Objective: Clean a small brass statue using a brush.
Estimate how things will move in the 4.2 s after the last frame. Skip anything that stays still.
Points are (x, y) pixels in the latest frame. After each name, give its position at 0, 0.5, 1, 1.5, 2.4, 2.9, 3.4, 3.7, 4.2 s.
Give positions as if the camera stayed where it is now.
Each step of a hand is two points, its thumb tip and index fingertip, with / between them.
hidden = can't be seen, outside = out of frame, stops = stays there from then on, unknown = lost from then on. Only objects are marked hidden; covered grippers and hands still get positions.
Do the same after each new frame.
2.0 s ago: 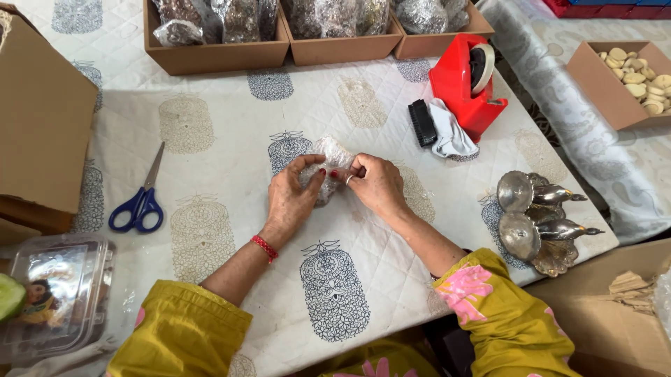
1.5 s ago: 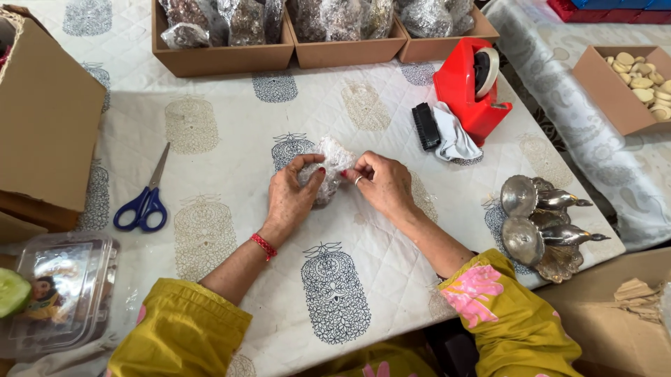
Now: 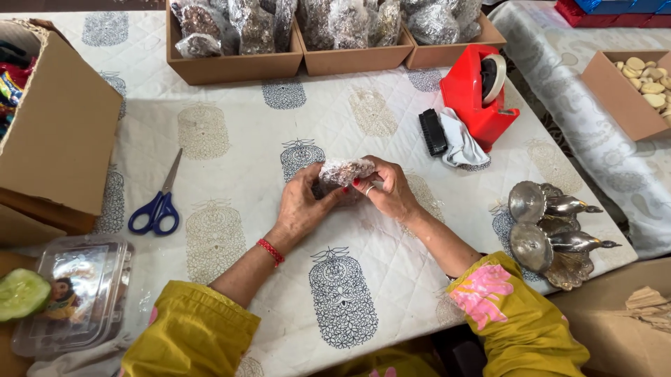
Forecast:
bubble-wrapped figurine: (342, 176) (340, 172) (349, 22) outside (322, 11) (326, 13) (326, 16) (325, 21) (330, 26)
left hand: (341, 193)/(334, 172) (346, 192)/(313, 142) (335, 185)/(308, 143) (341, 190)/(329, 157) (339, 189)/(332, 162) stops
right hand: (355, 180)/(351, 171) (356, 168)/(355, 154) (371, 15)/(367, 10) outside (337, 7)/(337, 0) (350, 8)/outside (334, 5)/(334, 10) (340, 21)/(334, 15) (345, 31)/(340, 18)

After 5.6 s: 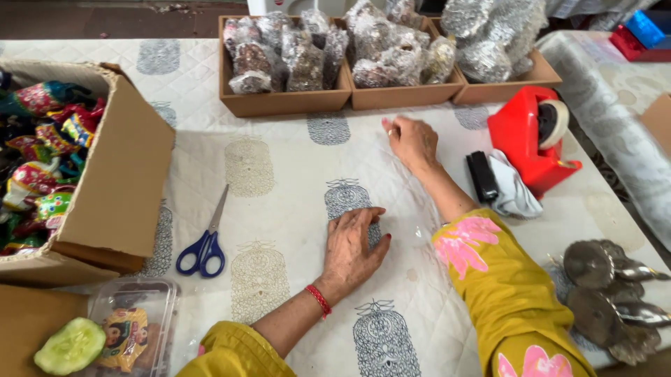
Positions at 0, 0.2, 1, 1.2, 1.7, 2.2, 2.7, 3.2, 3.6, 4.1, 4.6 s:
black brush: (481, 176) (481, 176) (481, 176) (481, 176) (483, 170) (396, 202) (417, 178) (402, 185) (429, 169) stops
left hand: (384, 239)/(380, 213) (384, 240)/(380, 213) (383, 241)/(378, 216) (382, 237)/(375, 212) (379, 239)/(378, 220) (360, 224)/(348, 196) (402, 271)/(399, 255) (364, 231)/(356, 212) (299, 205)/(269, 180) outside/(344, 346) outside
right hand: (384, 122)/(395, 133) (394, 135)/(403, 140) (449, 168)/(485, 141) (480, 166)/(525, 147) (472, 178)/(493, 168) (384, 211)/(388, 187) (413, 185)/(423, 168) (404, 194)/(403, 169) (427, 179)/(435, 155) stops

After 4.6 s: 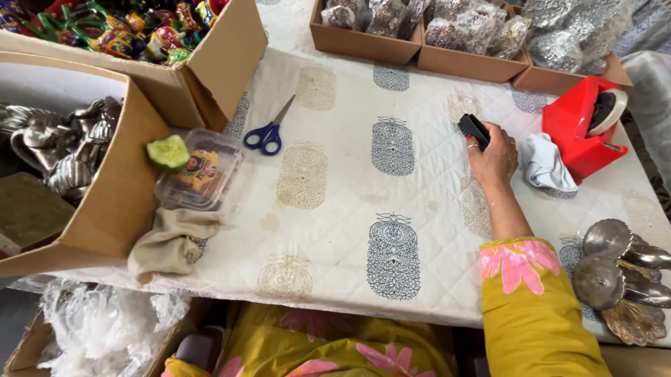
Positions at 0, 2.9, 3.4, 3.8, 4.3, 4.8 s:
black brush: (474, 131) (572, 127) (521, 133) (515, 130) (507, 127) (500, 126)
small brass statue: hidden hidden hidden hidden (393, 164) (421, 148)
right hand: (470, 141)/(483, 125) (585, 129)/(568, 126) (530, 127)/(518, 134) (520, 125)/(511, 134) (505, 124)/(507, 127) (494, 129)/(510, 124)

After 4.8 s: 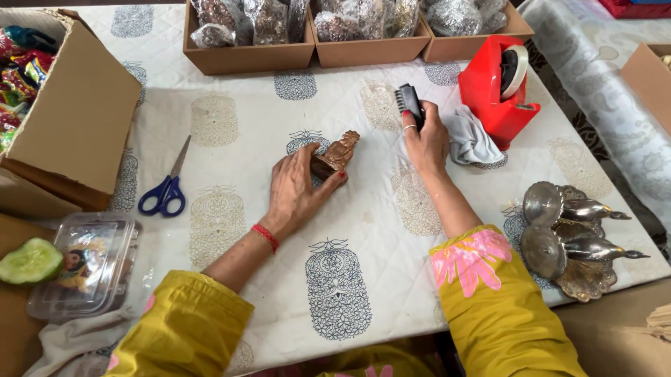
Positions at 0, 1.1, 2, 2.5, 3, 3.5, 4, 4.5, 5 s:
black brush: (410, 108) (345, 151) (333, 164) (357, 145) (362, 141) (336, 162) (360, 143) (380, 134) (356, 143)
small brass statue: (335, 155) (320, 162) (321, 174) (331, 168) (334, 168) (326, 177) (332, 170) (335, 170) (320, 160)
left hand: (343, 178)/(318, 146) (343, 188)/(309, 161) (344, 191)/(312, 157) (346, 195)/(317, 159) (346, 193)/(316, 159) (344, 199)/(315, 152) (344, 198)/(316, 151) (343, 195)/(318, 156) (322, 158)/(302, 138)
right hand: (405, 113)/(419, 104) (347, 159)/(349, 139) (335, 169)/(336, 155) (354, 152)/(362, 140) (358, 149)/(369, 135) (337, 169)/(342, 154) (357, 154)/(369, 139) (376, 143)/(388, 128) (353, 152)/(364, 135)

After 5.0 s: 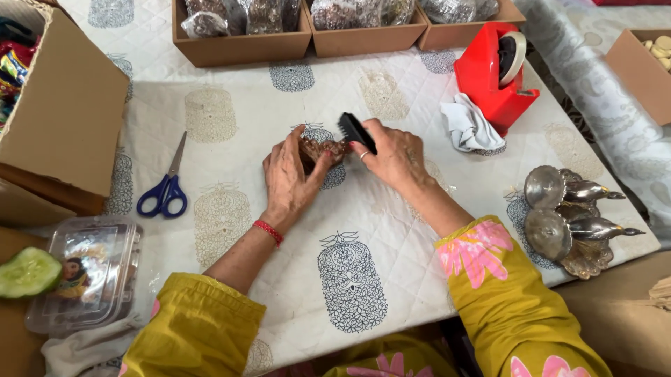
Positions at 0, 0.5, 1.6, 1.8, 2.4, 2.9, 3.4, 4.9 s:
black brush: (358, 134) (356, 139) (345, 150) (358, 166) (350, 154) (358, 148) (361, 138) (375, 134)
small brass statue: (322, 153) (334, 166) (330, 167) (330, 164) (331, 165) (334, 163) (335, 161) (339, 156)
left hand: (324, 151)/(302, 131) (346, 191)/(318, 129) (346, 186)/(325, 142) (346, 186)/(320, 146) (346, 188)/(322, 145) (349, 188)/(320, 148) (349, 187)/(320, 147) (348, 178)/(317, 139)
right hand: (355, 144)/(366, 126) (352, 149)/(364, 132) (344, 161)/(359, 141) (355, 174)/(368, 152) (347, 155)/(360, 146) (358, 149)/(367, 142) (357, 146)/(369, 134) (389, 141)/(380, 125)

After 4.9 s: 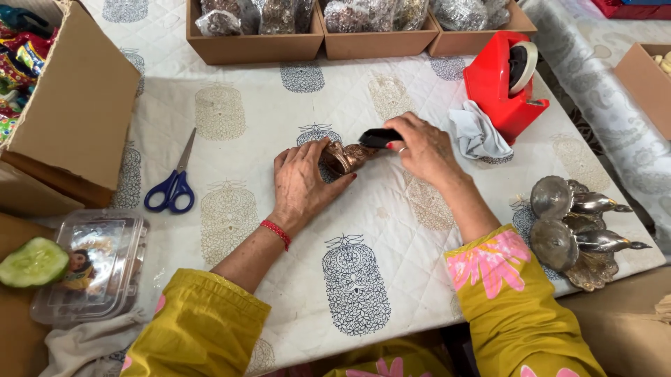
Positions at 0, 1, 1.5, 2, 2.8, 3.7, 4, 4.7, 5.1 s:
black brush: (382, 137) (360, 151) (355, 149) (359, 151) (360, 154) (343, 169) (372, 148) (352, 160) (363, 144)
small brass statue: (345, 158) (341, 164) (341, 165) (342, 164) (349, 168) (347, 175) (347, 168) (338, 174) (341, 169)
left hand: (353, 181)/(324, 141) (350, 185)/(326, 137) (350, 185)/(326, 137) (346, 185)/(327, 136) (336, 186)/(335, 131) (343, 192)/(335, 141) (348, 189)/(331, 140) (358, 190)/(331, 134) (359, 192)/(330, 130)
right hand: (396, 145)/(388, 128) (370, 153)/(362, 138) (365, 153)/(355, 134) (376, 152)/(359, 134) (369, 157)/(357, 142) (358, 169)/(344, 153) (380, 153)/(370, 139) (353, 164)/(362, 153) (360, 155)/(368, 141)

